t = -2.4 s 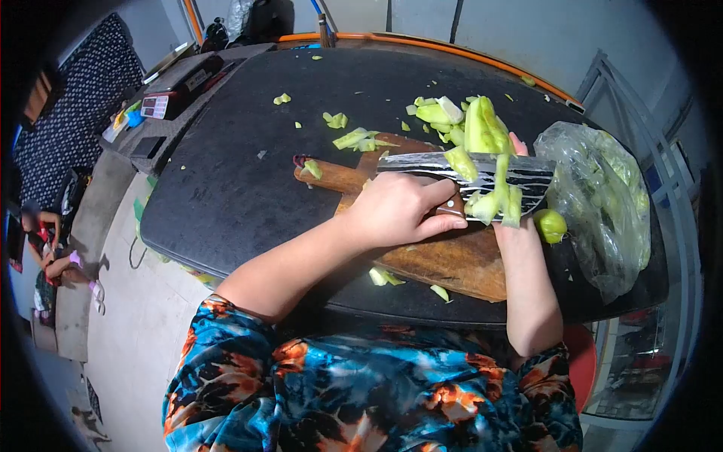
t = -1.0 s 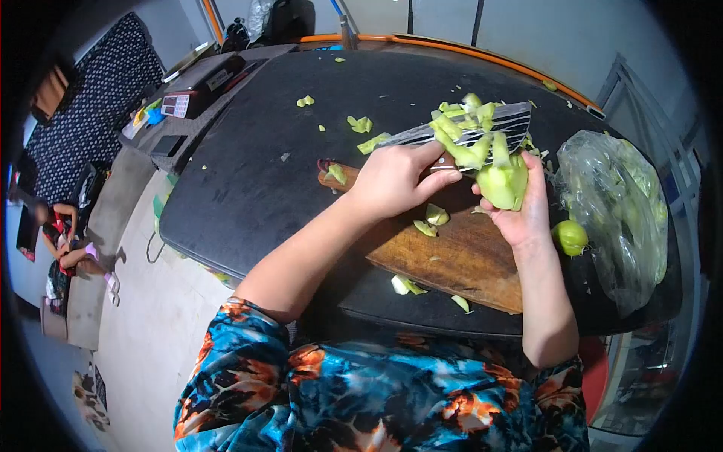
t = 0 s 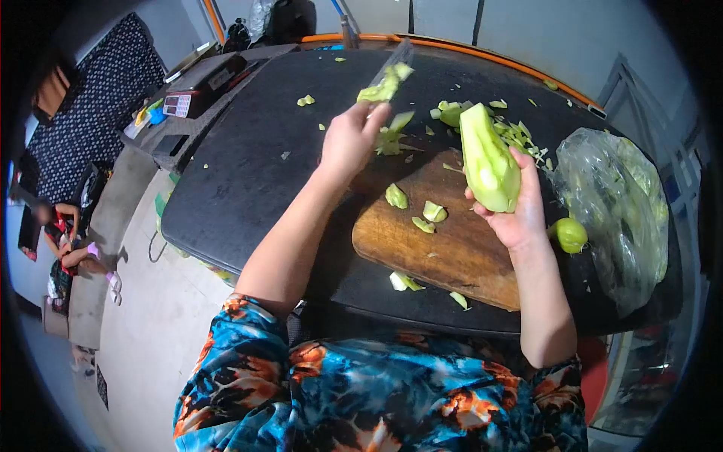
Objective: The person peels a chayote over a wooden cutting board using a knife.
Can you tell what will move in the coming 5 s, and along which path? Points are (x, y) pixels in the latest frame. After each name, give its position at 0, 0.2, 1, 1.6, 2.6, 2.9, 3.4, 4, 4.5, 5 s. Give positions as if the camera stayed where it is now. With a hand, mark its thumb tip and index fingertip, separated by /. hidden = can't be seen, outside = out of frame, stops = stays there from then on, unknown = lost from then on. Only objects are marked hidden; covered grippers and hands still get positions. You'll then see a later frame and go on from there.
striped cleaver with wooden handle: (378, 88) (414, 106) (475, 155) (505, 207) (439, 108) (473, 137) (493, 199) (493, 198) (477, 140) (493, 199)
large pale green peeled chayote: (489, 158) (496, 155) (498, 151) (508, 146) (493, 164) (507, 170) (512, 148) (513, 148) (512, 181) (519, 151)
left hand: (386, 106)/(379, 113) (414, 125)/(405, 130) (470, 199)/(452, 182) (491, 260)/(475, 230) (443, 152)/(425, 140) (462, 187)/(441, 175) (483, 250)/(467, 221) (483, 247)/(469, 217) (460, 192)/(439, 179) (480, 248)/(467, 219)
right hand: (515, 147)/(483, 151) (519, 143)/(488, 148) (528, 149)/(496, 145) (533, 148)/(491, 137) (523, 151)/(484, 147) (539, 152)/(503, 142) (540, 145)/(500, 139) (541, 145)/(501, 138) (542, 154)/(509, 145) (547, 150)/(506, 140)

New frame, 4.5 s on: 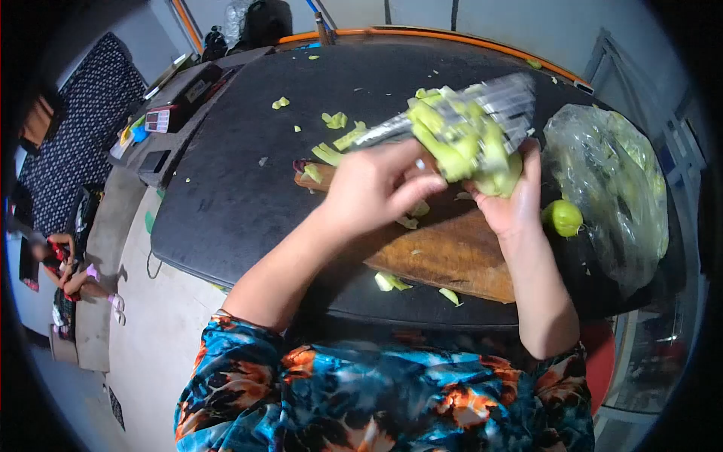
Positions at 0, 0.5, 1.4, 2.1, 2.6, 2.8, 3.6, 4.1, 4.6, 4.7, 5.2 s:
striped cleaver with wooden handle: (450, 127) (473, 189) (466, 177) (383, 64) (475, 167) (481, 175) (482, 174) (485, 188) (395, 95) (421, 94) (465, 150)
large pale green peeled chayote: (495, 167) (500, 135) (494, 129) (490, 123) (501, 123) (497, 128) (502, 128) (501, 134) (483, 142) (487, 141) (487, 129)
left hand: (436, 185)/(412, 173) (463, 243)/(447, 213) (454, 229)/(433, 204) (391, 83)/(372, 84) (463, 212)/(447, 190) (469, 223)/(451, 197) (464, 222)/(453, 197) (473, 235)/(457, 208) (394, 117)/(381, 118) (412, 125)/(400, 125) (458, 189)/(445, 170)
right hand: (526, 135)/(489, 129) (531, 131)/(484, 124) (524, 126)/(486, 120) (521, 105)/(478, 110) (525, 117)/(492, 111) (523, 122)/(487, 120) (530, 123)/(485, 118) (525, 123)/(485, 122) (508, 126)/(472, 134) (511, 126)/(476, 132) (521, 131)/(490, 128)

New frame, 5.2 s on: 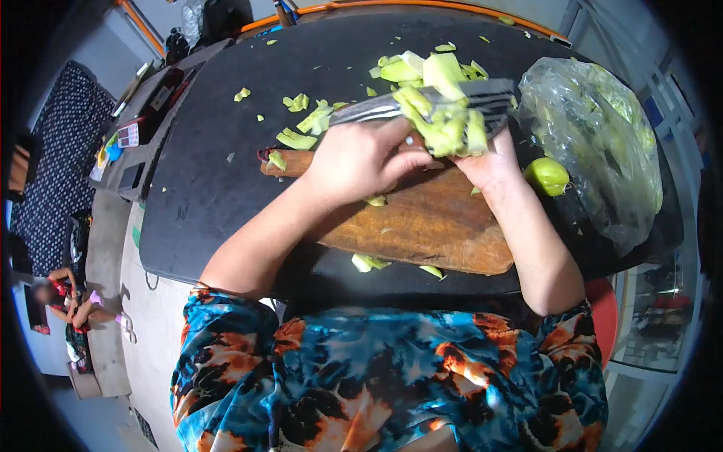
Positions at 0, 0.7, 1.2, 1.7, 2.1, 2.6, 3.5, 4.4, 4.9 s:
striped cleaver with wooden handle: (427, 116) (353, 65) (449, 176) (396, 101) (447, 180) (440, 175) (438, 164) (367, 119) (355, 137)
large pale green peeled chayote: (452, 90) (460, 97) (469, 108) (460, 138) (469, 111) (464, 110) (454, 110) (466, 123) (467, 115)
left hand: (423, 159)/(408, 140) (339, 78)/(345, 111) (441, 240)/(415, 208) (386, 160)/(361, 159) (433, 238)/(410, 211) (431, 234)/(405, 206) (431, 223)/(400, 198) (387, 149)/(358, 138) (394, 135)/(384, 104)
right hand: (490, 89)/(456, 89) (495, 86)/(455, 83) (496, 93)/(454, 109) (485, 104)/(440, 111) (492, 103)/(459, 104) (494, 109)/(457, 105) (483, 111)/(444, 102) (500, 109)/(445, 105) (492, 106)/(448, 94)

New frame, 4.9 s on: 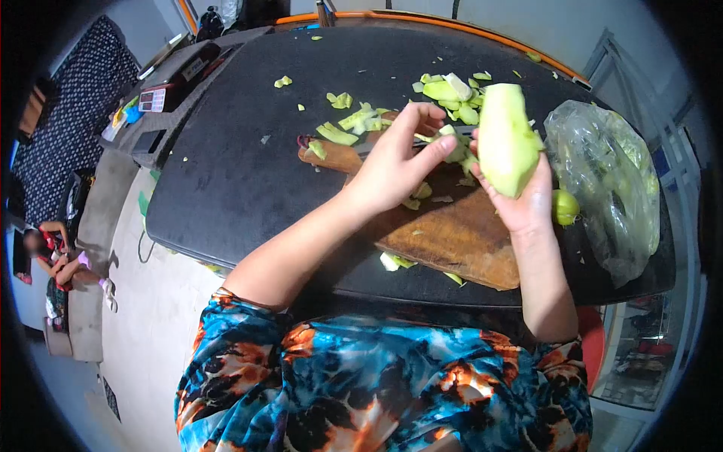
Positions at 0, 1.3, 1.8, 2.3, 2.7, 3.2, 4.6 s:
striped cleaver with wooden handle: (416, 140) (496, 94) (476, 112) (494, 119) (435, 178) (416, 197) (457, 141)
large pale green peeled chayote: (507, 140) (406, 117) (414, 129) (408, 134) (387, 120) (399, 132) (398, 143)
left hand: (454, 145)/(443, 117) (417, 139)/(404, 99) (419, 140)/(425, 124) (402, 118)/(424, 123) (359, 100)/(413, 114) (374, 108)/(426, 127) (377, 106)/(416, 120)
right hand: (530, 136)/(494, 119) (518, 141)/(528, 104) (489, 146)/(501, 137) (484, 153)/(513, 160) (439, 233)/(470, 203) (424, 244)/(453, 219) (462, 191)/(488, 177)

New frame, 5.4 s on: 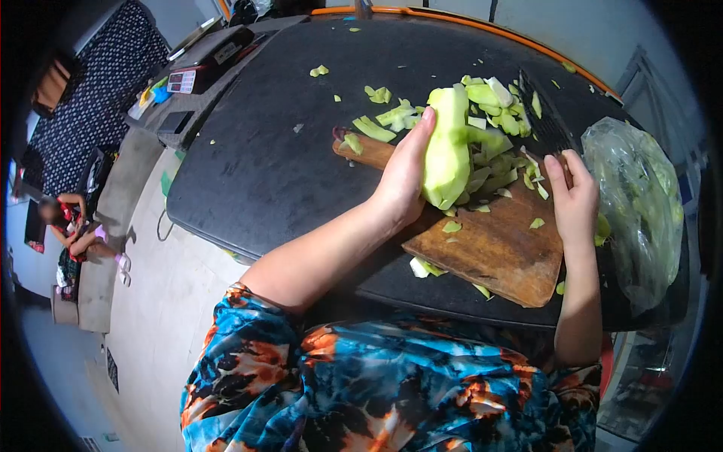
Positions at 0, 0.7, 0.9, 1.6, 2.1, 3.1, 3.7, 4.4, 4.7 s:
striped cleaver with wooden handle: (548, 127) (489, 163) (555, 129) (485, 194) (560, 121) (555, 128) (476, 193) (539, 141) (476, 195)
large pale green peeled chayote: (446, 148) (447, 153) (458, 157) (473, 134) (457, 147) (459, 143) (466, 129) (468, 142) (469, 136)
left hand: (428, 111)/(457, 118) (426, 114)/(459, 126) (444, 128)/(468, 133) (480, 163)/(470, 125) (441, 123)/(469, 135) (434, 114)/(473, 129) (443, 104)/(494, 134) (452, 106)/(484, 126) (453, 105)/(494, 137)
right hand: (546, 156)/(557, 168) (488, 211)/(515, 203) (551, 151)/(563, 167) (494, 242)/(525, 224) (558, 159)/(567, 169) (552, 168)/(565, 182) (479, 243)/(507, 224) (531, 178)/(547, 184) (478, 244)/(507, 234)

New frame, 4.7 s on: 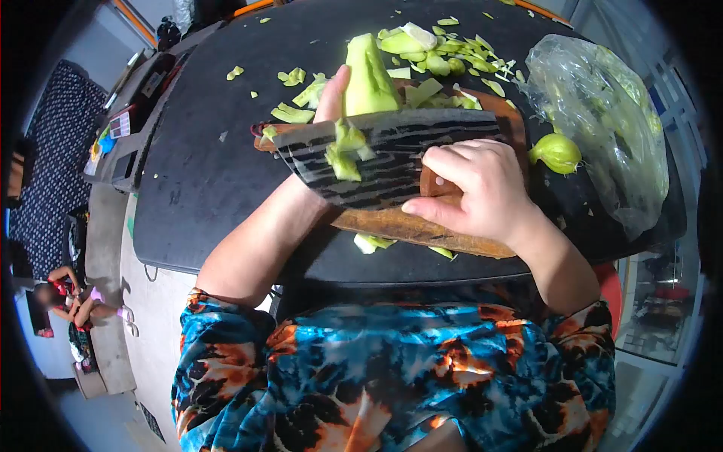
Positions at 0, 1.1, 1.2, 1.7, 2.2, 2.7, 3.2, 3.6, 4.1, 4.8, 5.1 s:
striped cleaver with wooden handle: (390, 153) (497, 47) (482, 44) (397, 147) (500, 34) (384, 164) (476, 48) (399, 145) (413, 119) (439, 75) (416, 116)
large pale green peeled chayote: (371, 90) (393, 109) (387, 104) (375, 90) (367, 101) (359, 97) (368, 102) (365, 88) (371, 93) (383, 120) (375, 92)
left hand: (339, 64)/(402, 82) (359, 73)/(411, 84) (355, 71)/(403, 82) (346, 65)/(406, 78) (324, 75)/(387, 72) (311, 65)/(391, 82) (320, 65)/(389, 81) (322, 63)/(398, 81) (325, 68)/(388, 78) (340, 73)/(404, 91) (344, 85)/(389, 92)
right hand: (406, 207)/(442, 186) (497, 70)/(513, 88) (492, 80)/(505, 95) (411, 201)/(450, 178) (505, 69)/(520, 87) (407, 226)/(443, 191) (478, 85)/(501, 98) (414, 197)/(451, 174) (432, 178)/(465, 159) (456, 127)/(484, 127) (423, 171)/(457, 153)

